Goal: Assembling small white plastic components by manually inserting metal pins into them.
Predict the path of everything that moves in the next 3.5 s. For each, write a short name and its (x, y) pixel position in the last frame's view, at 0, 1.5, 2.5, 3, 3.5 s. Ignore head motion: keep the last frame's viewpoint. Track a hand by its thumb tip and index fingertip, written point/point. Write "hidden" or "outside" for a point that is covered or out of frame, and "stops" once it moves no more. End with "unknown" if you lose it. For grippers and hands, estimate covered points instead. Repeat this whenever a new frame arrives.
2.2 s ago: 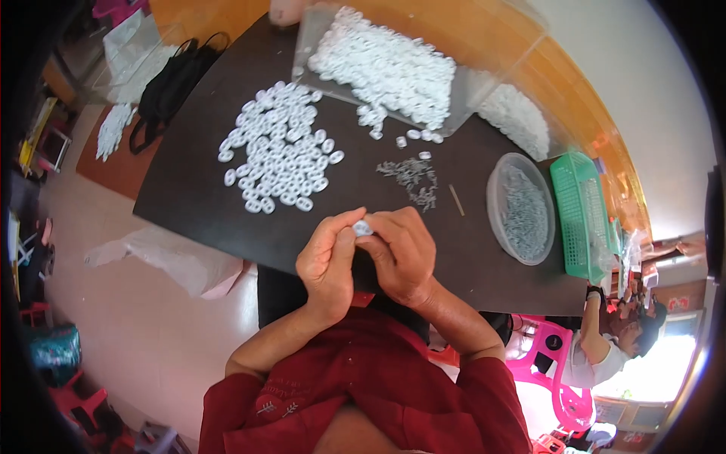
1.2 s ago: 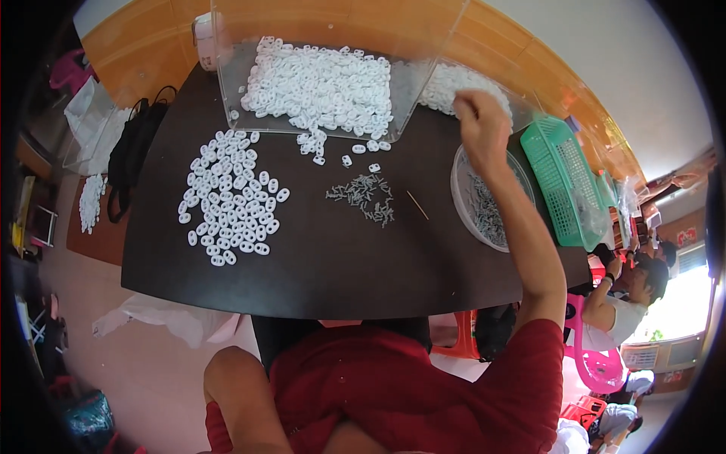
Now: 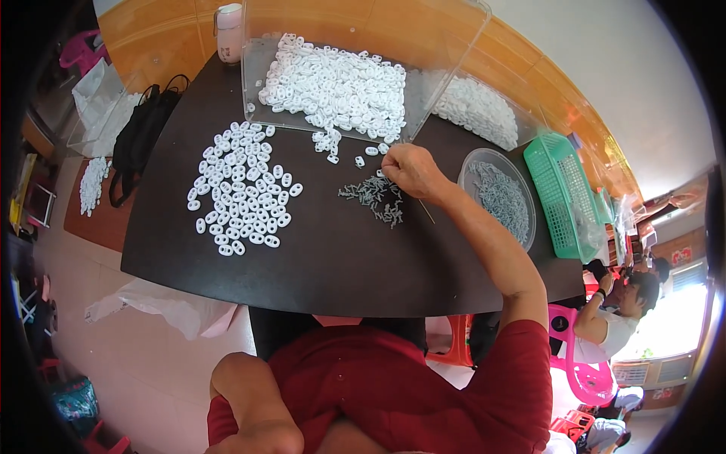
small white plastic insert: (380, 174) (406, 181) (414, 226) (405, 247) (388, 262)
right hand: (388, 168)/(392, 169) (411, 184)/(409, 173) (417, 230)/(415, 219) (407, 247)/(406, 236) (393, 263)/(392, 253)

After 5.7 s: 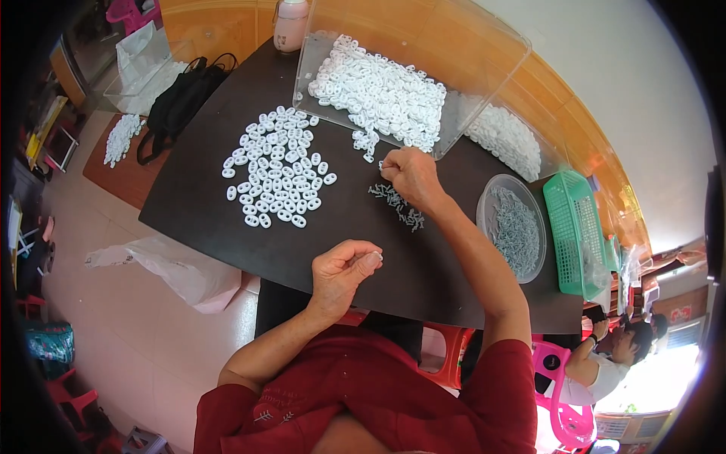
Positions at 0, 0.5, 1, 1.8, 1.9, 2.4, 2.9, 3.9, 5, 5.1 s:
small white plastic insert: (378, 255) (377, 255) (365, 246) (367, 253) (367, 254) (365, 254) (361, 252) (357, 238) (361, 240) (365, 246)
small grey metal pin: hidden hidden (382, 246) (374, 253) (375, 253) (373, 254) (367, 250) (363, 233) (365, 235) (369, 239)
white oval two-hole plastic shell: (405, 157) (405, 157) (405, 157) (405, 157) (405, 157) (405, 157) (405, 157) (405, 157) (384, 203) (382, 216)
left hand: (375, 257)/(379, 251) (373, 254)/(377, 251) (365, 246)/(369, 242) (369, 255)/(372, 251) (369, 255)/(371, 251) (368, 255)/(370, 253) (362, 255)/(364, 251) (357, 239)/(361, 235) stops
right hand: (389, 168)/(390, 168) (387, 172)/(391, 173) (391, 250)/(390, 243) (381, 257)/(382, 248) (380, 257)/(380, 248) (379, 257)/(378, 249) (372, 254)/(371, 245) (374, 231)/(376, 229) (388, 201)/(386, 194) (388, 212)/(384, 205)

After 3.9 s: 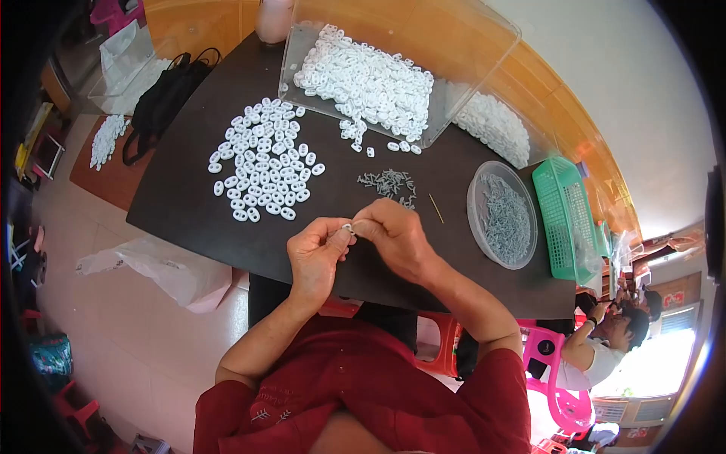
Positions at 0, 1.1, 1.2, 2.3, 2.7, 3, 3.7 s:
white oval two-hole plastic shell: (392, 146) (373, 192) (371, 206) (357, 223) stops
right hand: (364, 220)/(366, 218) (378, 190)/(375, 183) (378, 201)/(374, 195) (367, 220)/(361, 212) (364, 226)/(357, 218) (363, 228)/(357, 220) (361, 240)/(360, 219)

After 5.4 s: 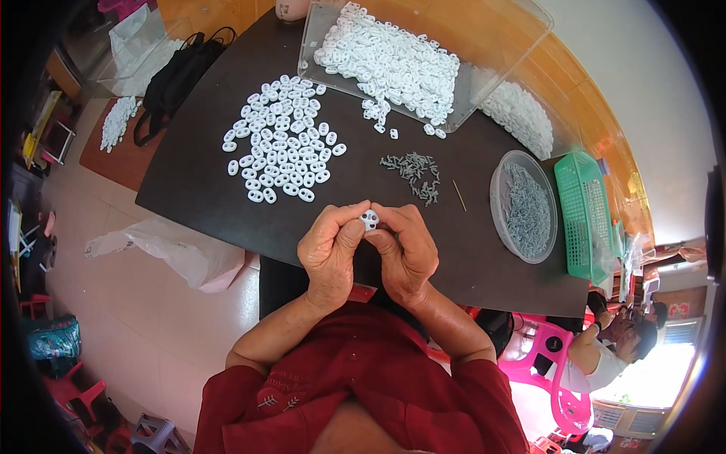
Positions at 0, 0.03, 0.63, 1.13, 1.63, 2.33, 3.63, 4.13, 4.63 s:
small white plastic insert: (366, 222) (366, 222) (362, 225) (365, 227) (368, 227) (427, 195) hidden hidden hidden
white oval two-hole plastic shell: (370, 219) (370, 219) (365, 222) (368, 225) (368, 226) (428, 194) hidden hidden hidden
small white plastic insert: (394, 133) (394, 133) (394, 133) (394, 133) (394, 133) (394, 133) (392, 137) (378, 186) (374, 206)
left hand: (362, 222)/(366, 206) (363, 222)/(367, 205) (357, 226)/(360, 209) (359, 226)/(362, 215) (361, 224)/(365, 217) (375, 224)/(376, 200) (364, 192)/(366, 182) (375, 191)/(377, 185) (365, 202)/(368, 201)
right hand: (370, 227)/(377, 207) (370, 227)/(377, 207) (364, 230)/(372, 209) (365, 231)/(375, 212) (366, 230)/(377, 217) (439, 200)/(444, 194) (396, 138)/(401, 133) (382, 191)/(385, 186) (424, 206)/(424, 197)

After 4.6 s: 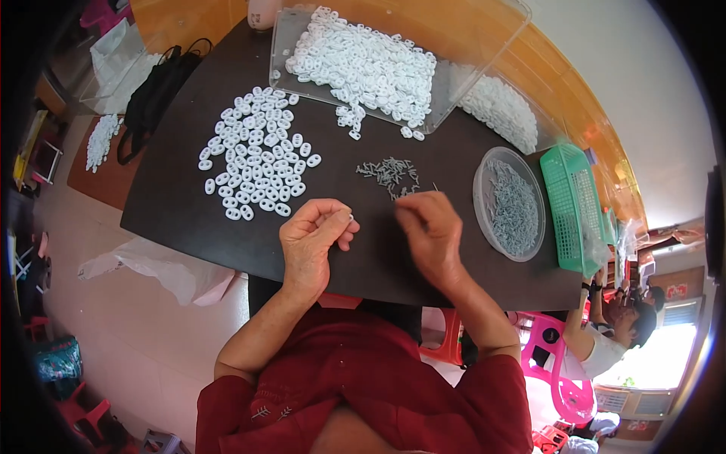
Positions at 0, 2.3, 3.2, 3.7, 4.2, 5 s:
small grey metal pin: hidden hidden (367, 216) (363, 223) (353, 222) (348, 214)
left hand: (343, 213)/(346, 211) (350, 221)/(353, 218) (353, 222)/(358, 215) (357, 230)/(358, 220) (349, 228)/(350, 222) (342, 220)/(345, 213)
right hand: (404, 212)/(404, 203) (393, 195)/(387, 189) (376, 218)/(375, 211) (370, 223)/(372, 213) (359, 223)/(360, 214) (359, 214)/(354, 205)

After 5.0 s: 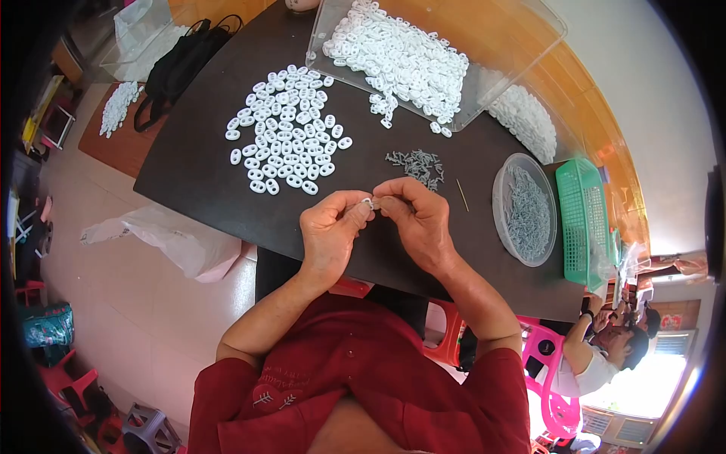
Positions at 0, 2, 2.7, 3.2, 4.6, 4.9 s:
small white plastic insert: (368, 202) (367, 201) (359, 185) (354, 188) (361, 207) (360, 207)
small grey metal pin: (374, 200) (376, 200) (367, 181) (359, 182) (367, 203) (364, 202)
white oval two-hole plastic shell: (446, 132) (423, 130) (371, 192) stops
left hand: (369, 205)/(371, 199) (365, 204)/(368, 196) (358, 187)/(361, 178) (346, 186)/(354, 184) (363, 210)/(364, 199) (363, 210)/(364, 198)
right hand: (385, 201)/(381, 192) (427, 135)/(432, 129) (378, 202)/(382, 198) (367, 208)/(369, 191) (384, 193)/(378, 186) (380, 194)/(373, 186)

